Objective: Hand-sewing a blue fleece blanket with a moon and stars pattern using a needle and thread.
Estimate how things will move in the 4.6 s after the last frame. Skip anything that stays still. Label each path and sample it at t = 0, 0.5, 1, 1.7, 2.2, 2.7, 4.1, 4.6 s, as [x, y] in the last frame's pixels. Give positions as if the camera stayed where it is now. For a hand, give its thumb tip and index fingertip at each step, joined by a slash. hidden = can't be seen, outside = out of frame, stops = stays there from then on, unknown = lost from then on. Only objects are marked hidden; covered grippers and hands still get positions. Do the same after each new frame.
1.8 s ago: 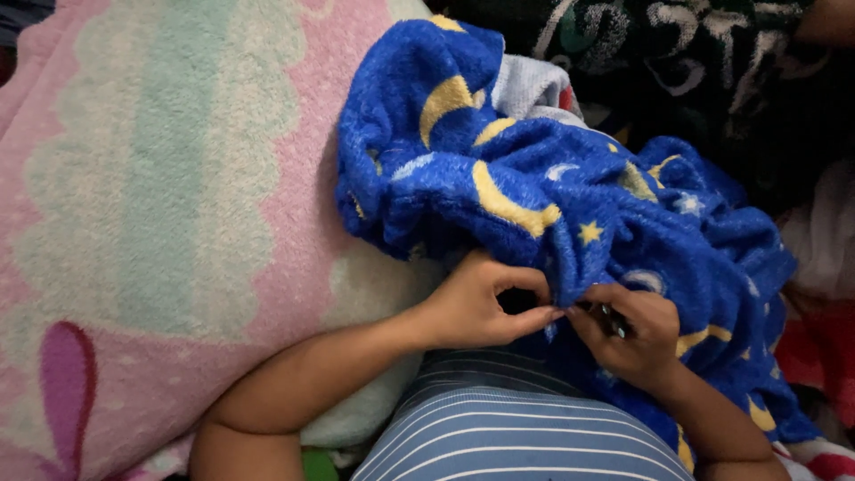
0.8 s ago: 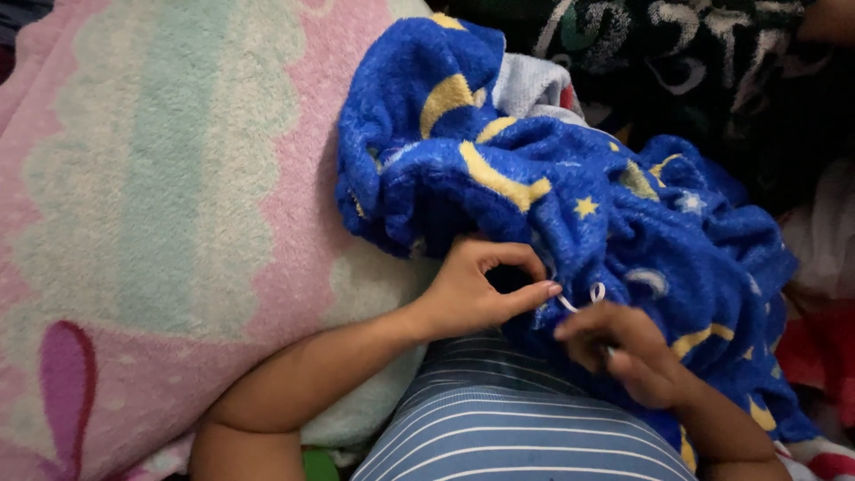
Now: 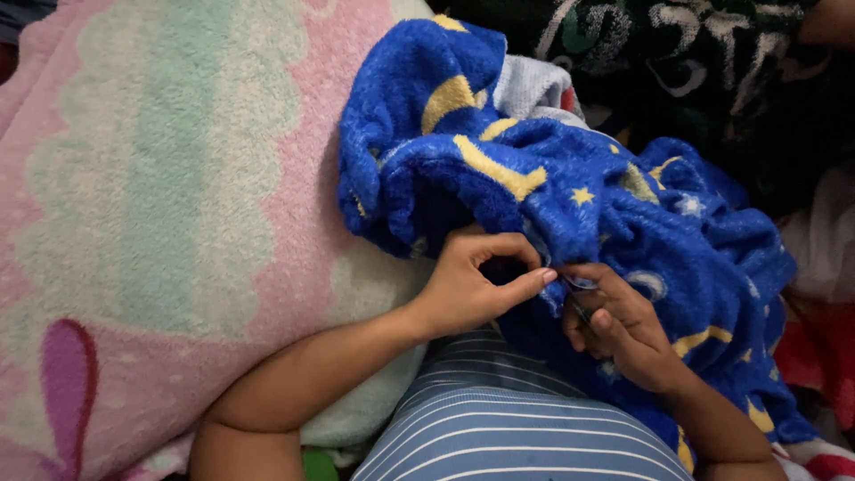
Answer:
blue fleece blanket with moons and stars: [564, 199] [563, 199] [562, 198] [563, 197] [563, 197] [563, 200] [570, 225] [572, 232]
small metal thread snips: [588, 321] [583, 317] [582, 312] [585, 310] [583, 309] [583, 311] [621, 324] [622, 327]
left hand: [557, 272]/[547, 278] [556, 273]/[546, 277] [551, 276]/[545, 274] [552, 278]/[545, 274] [550, 282]/[546, 273] [553, 287]/[550, 280] [562, 320]/[555, 318] [560, 319]/[559, 313]
right hand: [600, 311]/[565, 271] [590, 311]/[560, 269] [591, 308]/[561, 267] [594, 310]/[568, 269] [594, 314]/[576, 272] [590, 314]/[585, 286] [575, 306]/[587, 292] [570, 316]/[582, 306]

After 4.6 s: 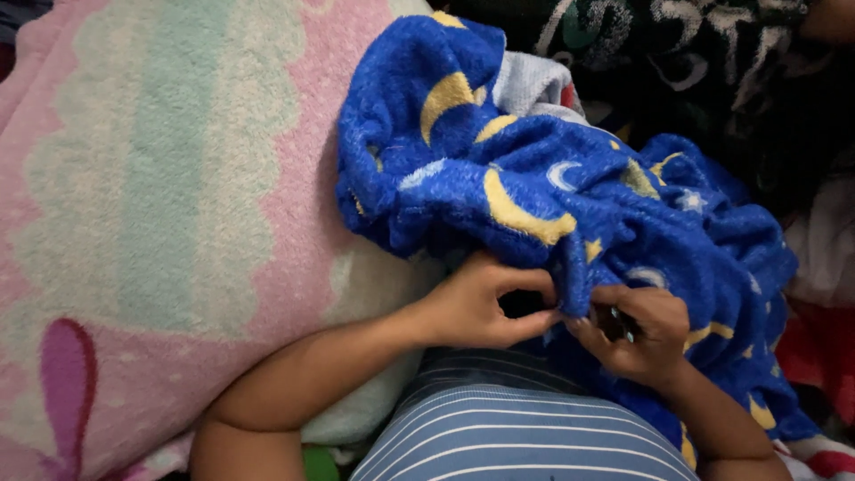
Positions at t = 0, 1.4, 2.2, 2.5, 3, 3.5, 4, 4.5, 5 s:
blue fleece blanket with moons and stars: [572, 230] [565, 207] stops
small metal thread snips: [623, 325] [594, 312] [586, 314] [584, 313] [583, 309] [581, 305] [580, 307] [582, 313] [593, 316]
left hand: [560, 317]/[559, 311] [556, 285]/[544, 289] [554, 287]/[549, 289] [551, 285]/[549, 288] [553, 284]/[551, 284] [553, 281]/[546, 277] [552, 284]/[547, 278] [553, 289]/[547, 283] [554, 292]/[551, 283]
right hand: [570, 314]/[583, 304] [605, 320]/[565, 290] [593, 310]/[566, 289] [592, 306]/[569, 278] [592, 309]/[572, 293] [591, 304]/[575, 273] [593, 310]/[574, 264] [599, 317]/[573, 265] [608, 317]/[575, 270]

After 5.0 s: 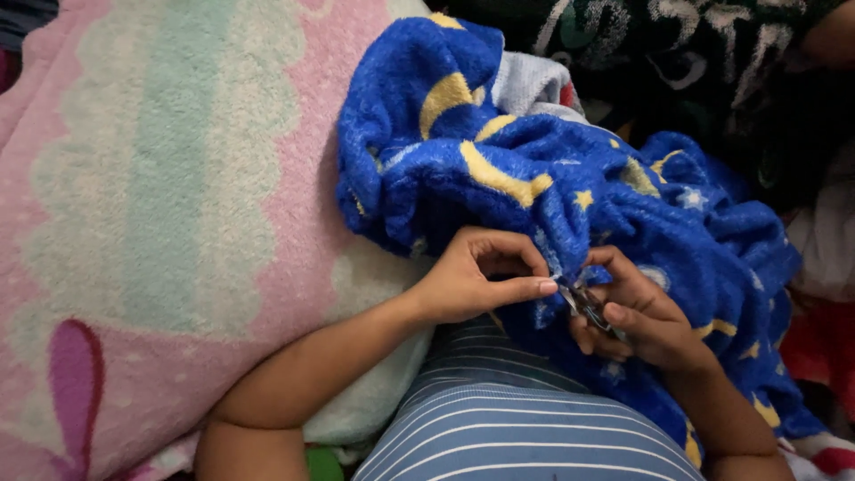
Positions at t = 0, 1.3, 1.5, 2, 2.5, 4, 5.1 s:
blue fleece blanket with moons and stars: [566, 202] [566, 203] [565, 203] [574, 217] [573, 227] [562, 200] [562, 199]
small metal thread snips: [593, 313] [583, 309] [581, 307] [629, 316] [620, 324] [593, 319] [585, 309]
left hand: [554, 290]/[551, 281] [556, 292]/[555, 283] [556, 293]/[556, 284] [560, 328]/[557, 316] [569, 325]/[553, 315] [552, 274]/[543, 276] [552, 269]/[548, 270]
right hand: [608, 314]/[575, 268] [591, 307]/[577, 270] [589, 307]/[579, 266] [574, 326]/[591, 293] [582, 309]/[582, 296] [605, 310]/[569, 272] [594, 308]/[569, 264]

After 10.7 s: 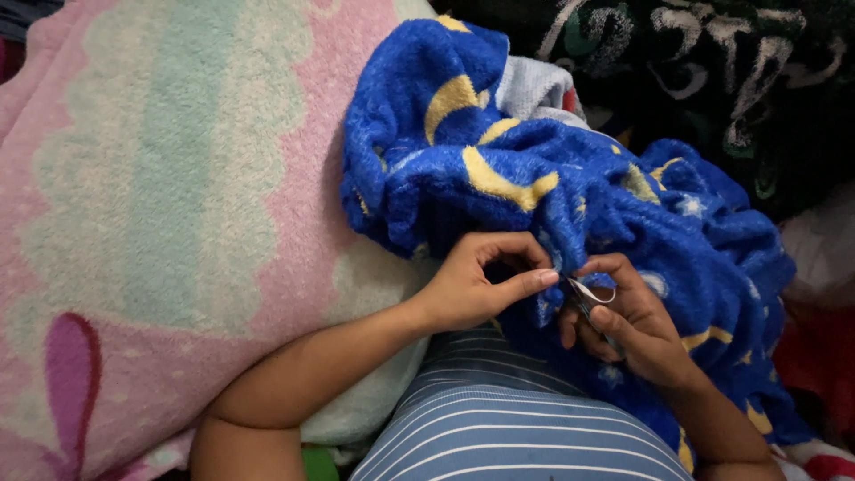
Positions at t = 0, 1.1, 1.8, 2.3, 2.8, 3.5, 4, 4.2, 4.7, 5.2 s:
blue fleece blanket with moons and stars: [566, 204] [574, 230] [573, 225] [569, 217] [567, 210] stops
small metal thread snips: [588, 310] [623, 321] [625, 303] [582, 329] [588, 314] stops
left hand: [558, 274]/[554, 276] [566, 323]/[562, 318] [563, 301]/[557, 307] [560, 284]/[550, 292] [555, 279]/[548, 284] [559, 279]/[554, 277] [562, 279]/[556, 278] [561, 279]/[556, 278] [561, 278]/[556, 277] [557, 278]/[551, 272]
right hand: [595, 311]/[580, 272] [575, 321]/[597, 293] [604, 320]/[607, 301] [597, 334]/[556, 309] [601, 312]/[568, 285] [604, 306]/[574, 281] stops

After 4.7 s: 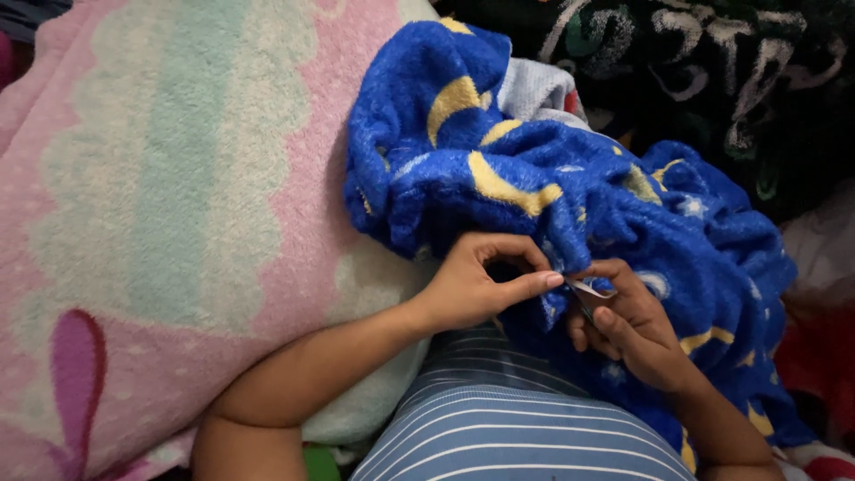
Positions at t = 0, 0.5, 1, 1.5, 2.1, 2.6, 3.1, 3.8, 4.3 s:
blue fleece blanket with moons and stars: [569, 210] [569, 208] [569, 208] [570, 208] [571, 208] [579, 237] [579, 235] [578, 235] [568, 211]
small metal thread snips: [588, 313] [591, 312] [592, 312] [594, 310] [592, 308] [631, 325] [617, 331] [617, 328] [662, 366]
left hand: [562, 278]/[557, 277] [559, 278]/[553, 272] [557, 280]/[556, 269] [559, 282]/[559, 273] [560, 283]/[561, 276] [568, 336]/[562, 334] [566, 321]/[555, 314] [563, 323]/[561, 315] [559, 290]/[551, 285]
right hand: [601, 311]/[573, 275] [604, 308]/[576, 277] [603, 307]/[578, 278] [604, 305]/[580, 279] [601, 308]/[582, 278] [582, 319]/[603, 301] [584, 315]/[581, 301] [578, 312]/[578, 303] [702, 402]/[630, 328]

